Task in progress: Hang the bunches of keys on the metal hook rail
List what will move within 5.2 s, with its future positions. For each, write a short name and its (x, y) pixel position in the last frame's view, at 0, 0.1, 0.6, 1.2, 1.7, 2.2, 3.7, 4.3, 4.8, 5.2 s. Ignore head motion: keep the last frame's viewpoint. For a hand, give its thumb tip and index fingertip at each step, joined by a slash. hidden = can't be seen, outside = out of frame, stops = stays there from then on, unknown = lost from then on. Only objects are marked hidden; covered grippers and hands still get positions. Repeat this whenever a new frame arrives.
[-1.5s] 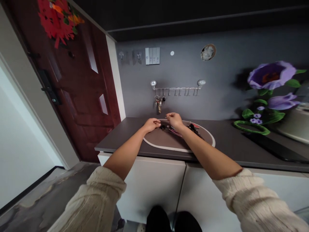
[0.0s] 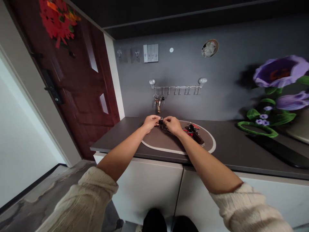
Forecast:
black-headed key on a ring: (161, 123) (161, 123) (161, 121) (163, 120) (167, 113) (170, 98) (170, 100) stops
left hand: (161, 118)/(161, 119) (161, 117)/(161, 118) (162, 116)/(162, 117) (162, 116)/(163, 116) (161, 117)/(161, 120) (161, 119)/(162, 122) (160, 121)/(161, 123) (164, 126)/(165, 125) (165, 130)/(165, 130) (163, 126)/(164, 127)
right hand: (164, 121)/(163, 121) (164, 120)/(163, 121) (163, 119)/(163, 120) (166, 116)/(166, 117) (169, 111)/(169, 112) (172, 95)/(170, 96) (173, 100)/(171, 100) (173, 119)/(171, 118) (170, 125)/(168, 124) (170, 124)/(168, 124)

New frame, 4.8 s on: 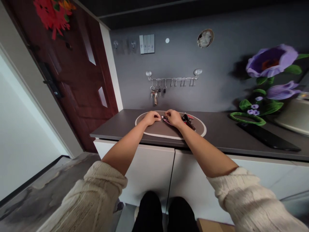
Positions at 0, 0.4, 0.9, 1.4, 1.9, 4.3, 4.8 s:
keys with pink loop strap: (166, 120) (164, 118) (161, 117) (160, 116) (160, 112) (172, 94) (172, 96)
left hand: (161, 120)/(161, 119) (159, 116)/(160, 117) (157, 110)/(158, 111) (158, 107)/(160, 109) (155, 105)/(157, 107) (165, 107)/(166, 110) (164, 107)/(165, 110)
right hand: (166, 115)/(164, 115) (166, 114)/(165, 114) (161, 112)/(162, 112) (160, 114)/(161, 110) (163, 111)/(162, 110) (173, 84)/(173, 86) (173, 87)/(172, 89)

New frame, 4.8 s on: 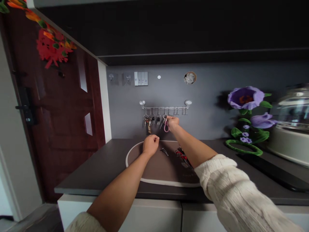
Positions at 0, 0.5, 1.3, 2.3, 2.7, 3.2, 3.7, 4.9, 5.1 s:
small silver key on a ring: (165, 151) (165, 151) (165, 151) (164, 147) (163, 144) (166, 143) (168, 137) (170, 119) (170, 120)
left hand: (158, 137)/(160, 140) (158, 138)/(159, 140) (161, 151)/(162, 149) (159, 142)/(161, 143) (161, 139)/(161, 139) (164, 139)/(163, 139) (164, 141)/(164, 142) (165, 144)/(165, 146) (164, 144)/(165, 146)
right hand: (165, 115)/(165, 117) (166, 120)/(166, 121) (167, 149)/(164, 147) (163, 145)/(162, 146) (164, 140)/(162, 140) (164, 139)/(165, 140) (169, 133)/(169, 136) (171, 116)/(171, 115) (171, 118)/(171, 116)

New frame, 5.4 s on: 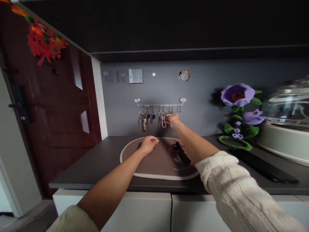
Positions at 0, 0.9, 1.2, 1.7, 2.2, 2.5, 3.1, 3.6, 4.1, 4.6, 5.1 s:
keys with red clip: (173, 150) (173, 150) (173, 150) (170, 150) (169, 147) (166, 145) (168, 143) (170, 142) (172, 141) (171, 130) (171, 119)
left hand: (158, 141)/(158, 143) (168, 145)/(168, 145) (169, 150)/(171, 147) (166, 146)/(167, 148) (164, 140)/(166, 142) (164, 137)/(166, 139) (168, 138)/(167, 137) (168, 139)/(167, 138) (166, 138)/(167, 139) stops
right hand: (167, 116)/(166, 115) (171, 139)/(170, 140) (173, 143)/(172, 143) (173, 143)/(172, 142) (172, 142)/(171, 140) (169, 140)/(169, 140) (169, 139)/(169, 140) (172, 135)/(172, 136) (174, 130)/(174, 132) (173, 120)/(173, 122) (172, 111)/(172, 113)

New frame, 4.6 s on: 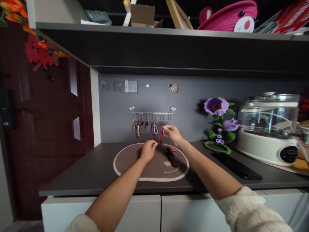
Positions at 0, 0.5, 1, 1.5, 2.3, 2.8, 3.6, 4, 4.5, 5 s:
keys with red clip: (162, 135) (162, 125) (160, 125) (159, 127) stops
keys with brown leather fob: (172, 158) (172, 158) (172, 158) (172, 158) (172, 158) (172, 158) (172, 158) (169, 156) (168, 154) (168, 153)
left hand: (156, 143)/(158, 145) (156, 143)/(157, 145) (156, 143)/(157, 146) (157, 143)/(158, 146) (157, 145)/(157, 147) (163, 150)/(162, 151) (165, 151)/(166, 153) (165, 146)/(165, 147) (163, 142)/(164, 142) (164, 139)/(164, 140)
right hand: (163, 127)/(164, 129) (163, 119)/(163, 120) (163, 118)/(163, 118) (162, 119)/(162, 120) (164, 125)/(163, 125) (167, 137)/(166, 138) (169, 144)/(168, 144) (168, 144)/(169, 145) (168, 144)/(168, 144) (167, 143)/(167, 142)

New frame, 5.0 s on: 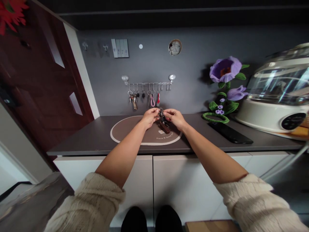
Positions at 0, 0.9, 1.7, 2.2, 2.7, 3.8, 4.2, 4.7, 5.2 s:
keys with brown leather fob: (163, 122) (164, 120) (165, 100) (164, 100) (165, 102) (161, 102) stops
left hand: (160, 110)/(160, 110) (160, 110)/(160, 110) (156, 112)/(158, 115) (155, 112)/(157, 115) (155, 113)/(156, 115) (156, 115)/(157, 116) (157, 115)/(157, 117) (158, 117)/(159, 117) (161, 116)/(162, 116)
right hand: (163, 113)/(163, 112) (165, 110)/(166, 111) (166, 90)/(166, 91) (164, 88)/(164, 89) (164, 92)/(164, 93) (163, 113)/(163, 115) (165, 122)/(166, 122) (165, 118)/(166, 120) (164, 114)/(165, 116)

